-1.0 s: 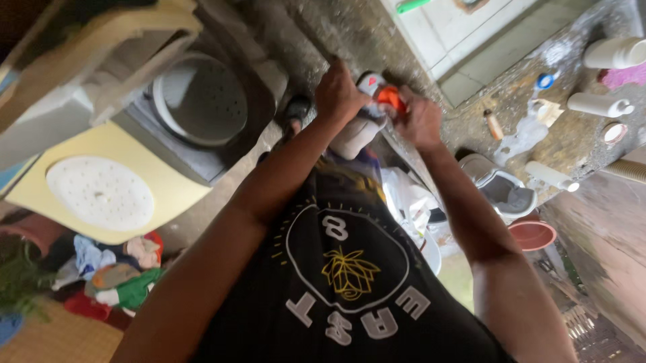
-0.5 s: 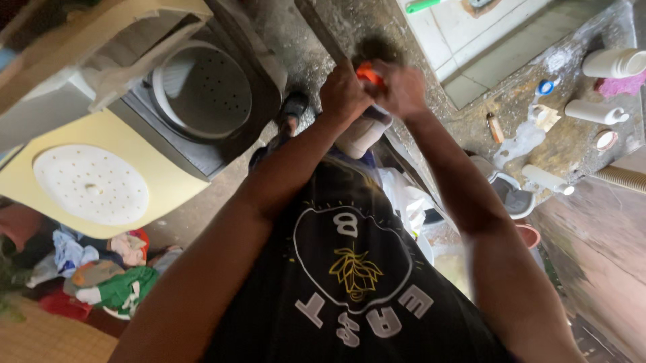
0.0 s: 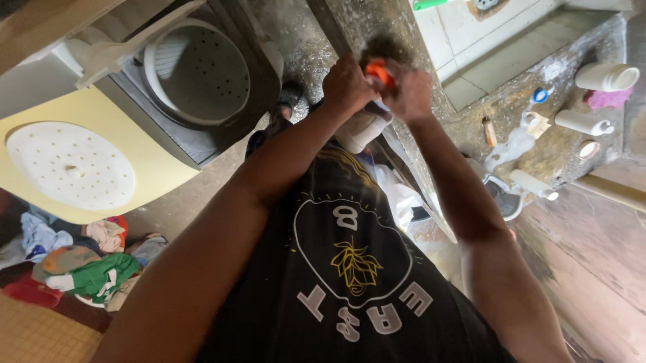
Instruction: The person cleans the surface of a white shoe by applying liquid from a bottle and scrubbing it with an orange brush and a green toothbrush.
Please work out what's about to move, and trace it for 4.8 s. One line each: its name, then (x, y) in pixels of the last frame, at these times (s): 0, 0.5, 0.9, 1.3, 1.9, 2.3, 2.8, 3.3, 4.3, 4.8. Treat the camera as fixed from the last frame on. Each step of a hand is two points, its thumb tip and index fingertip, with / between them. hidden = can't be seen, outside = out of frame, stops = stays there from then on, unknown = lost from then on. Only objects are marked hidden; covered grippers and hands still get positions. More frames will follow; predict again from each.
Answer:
white sneaker: (365, 117) (360, 122) (358, 119) (354, 119) (355, 113) (351, 121) (357, 123) (356, 124) (355, 121) (353, 118)
orange scrub brush: (378, 73) (388, 98) (389, 100) (388, 97) (425, 107) (361, 67) (385, 100) (362, 81) (362, 74) (368, 56)
left hand: (378, 88)/(352, 58) (374, 99)/(346, 65) (372, 101)/(344, 67) (368, 99)/(339, 63) (368, 95)/(339, 64) (364, 89)/(343, 65) (374, 102)/(341, 64) (370, 98)/(345, 68) (368, 92)/(339, 62) (367, 97)/(336, 57)
right hand: (372, 80)/(372, 66) (375, 99)/(383, 83) (374, 97)/(385, 86) (376, 93)/(390, 83) (415, 99)/(427, 110) (356, 80)/(367, 62) (373, 98)/(371, 88) (362, 87)/(358, 80) (353, 82)/(357, 66) (359, 60)/(373, 50)

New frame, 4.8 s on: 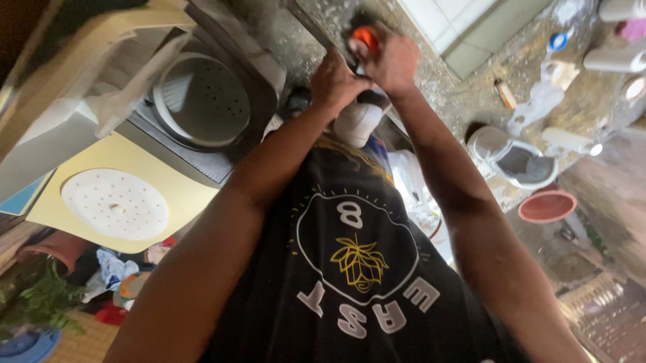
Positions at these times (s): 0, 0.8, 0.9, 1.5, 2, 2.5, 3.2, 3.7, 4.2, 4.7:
white sneaker: (362, 107) (361, 104) (361, 102) (358, 110) (361, 105) (354, 93) (380, 40) (366, 54) (362, 42) (340, 35)
orange scrub brush: (365, 41) (426, 80) (421, 74) (370, 64) (429, 96) (407, 90) (438, 57) (435, 75) (393, 87) (401, 93)
left hand: (373, 83)/(335, 48) (368, 83)/(335, 55) (368, 83)/(334, 56) (370, 82)/(335, 52) (368, 84)/(344, 74) (363, 90)/(342, 91) (392, 51)/(388, 32) (376, 44)/(368, 31) (381, 43)/(368, 38) (333, 7)/(329, 10)
right hand: (356, 48)/(370, 34) (416, 71)/(415, 64) (421, 60)/(425, 65) (358, 66)/(367, 53) (416, 90)/(424, 89) (377, 109)/(400, 93) (415, 71)/(430, 61) (419, 78)/(437, 71) (369, 98)/(383, 79) (396, 96)/(405, 93)

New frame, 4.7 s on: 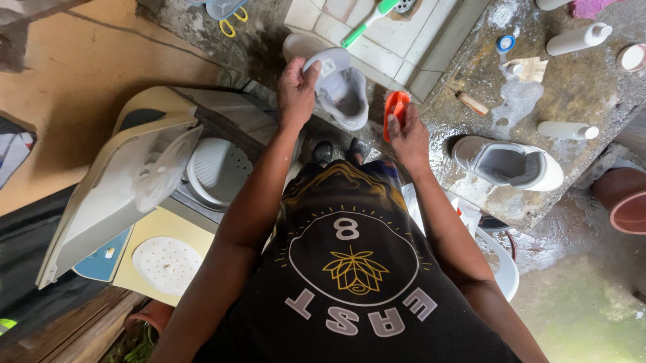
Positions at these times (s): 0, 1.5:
white sneaker: (329, 81) (309, 44)
orange scrub brush: (396, 112) (344, 80)
left hand: (317, 63)/(316, 66) (311, 48)/(265, 15)
right hand: (391, 116)/(400, 111) (334, 101)/(337, 79)

